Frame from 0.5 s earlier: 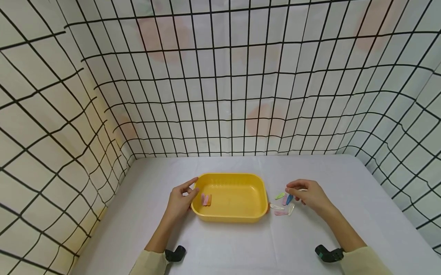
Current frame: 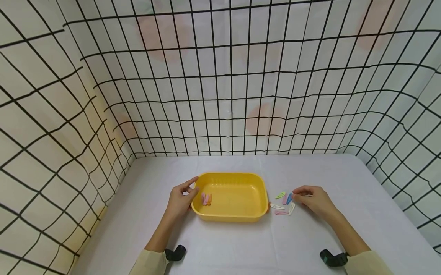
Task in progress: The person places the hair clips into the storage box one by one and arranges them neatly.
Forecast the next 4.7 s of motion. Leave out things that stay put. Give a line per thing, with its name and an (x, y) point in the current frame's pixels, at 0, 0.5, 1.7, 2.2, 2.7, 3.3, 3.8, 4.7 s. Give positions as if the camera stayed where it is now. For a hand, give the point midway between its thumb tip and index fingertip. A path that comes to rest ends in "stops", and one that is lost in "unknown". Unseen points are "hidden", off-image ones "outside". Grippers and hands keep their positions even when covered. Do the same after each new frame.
white hair clip: (291, 209) (291, 209) (292, 208) (294, 207) (295, 205) (289, 200) (282, 193) (256, 183)
right hand: (295, 195) (295, 203) (295, 205) (296, 201) (295, 198) (291, 195) (285, 186) (261, 179)

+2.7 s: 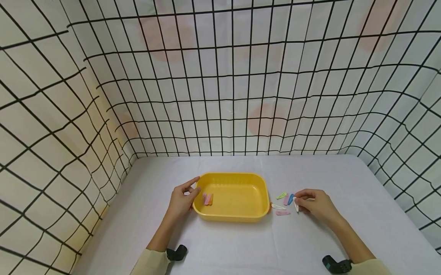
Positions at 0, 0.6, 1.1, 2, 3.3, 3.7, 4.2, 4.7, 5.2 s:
white hair clip: (296, 205) (291, 200) (284, 193) (258, 183) (226, 187) (220, 191) (215, 196) (215, 198) (214, 199)
right hand: (297, 199) (293, 195) (287, 187) (262, 179) (230, 183) (225, 186) (220, 191) (220, 194) (219, 195)

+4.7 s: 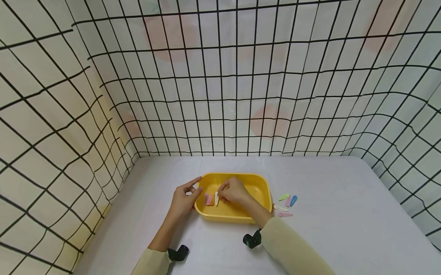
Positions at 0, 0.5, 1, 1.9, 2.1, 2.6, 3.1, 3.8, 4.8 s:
right hand: (221, 194) (221, 196) (221, 196) (229, 191) (231, 190) (247, 185) (270, 181) (293, 189) (298, 199)

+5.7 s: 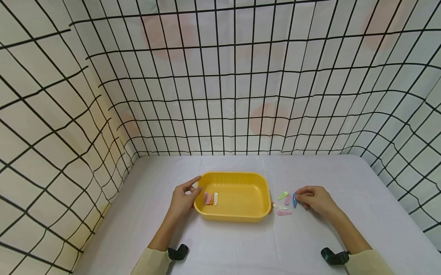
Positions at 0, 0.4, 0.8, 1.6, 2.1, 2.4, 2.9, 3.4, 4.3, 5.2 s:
blue hair clip: (295, 200) (293, 198) (288, 193) (273, 184) (255, 184) (245, 184) (234, 185) (227, 188) (221, 198) (220, 199)
right hand: (297, 196) (295, 192) (291, 187) (276, 179) (259, 178) (249, 178) (238, 181) (231, 183) (225, 193) (225, 195)

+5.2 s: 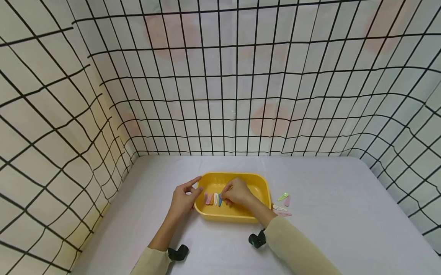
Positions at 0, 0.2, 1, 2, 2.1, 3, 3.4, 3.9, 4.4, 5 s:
right hand: (225, 196) (225, 196) (236, 189) (266, 183) (270, 184) (290, 193) stops

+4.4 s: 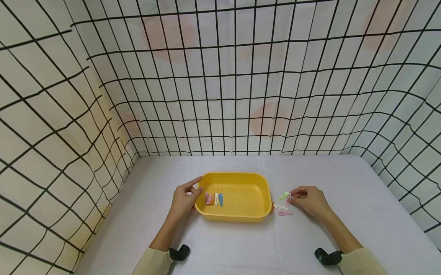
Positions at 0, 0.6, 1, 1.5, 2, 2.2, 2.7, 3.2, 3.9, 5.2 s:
pink hair clip: (289, 199) (291, 198) (292, 196) (290, 192) (286, 185) (283, 184) (275, 181) (264, 181) (246, 182) (228, 189)
right hand: (292, 197) (293, 194) (295, 192) (293, 188) (290, 183) (287, 181) (280, 177) (268, 176) (250, 179) (231, 186)

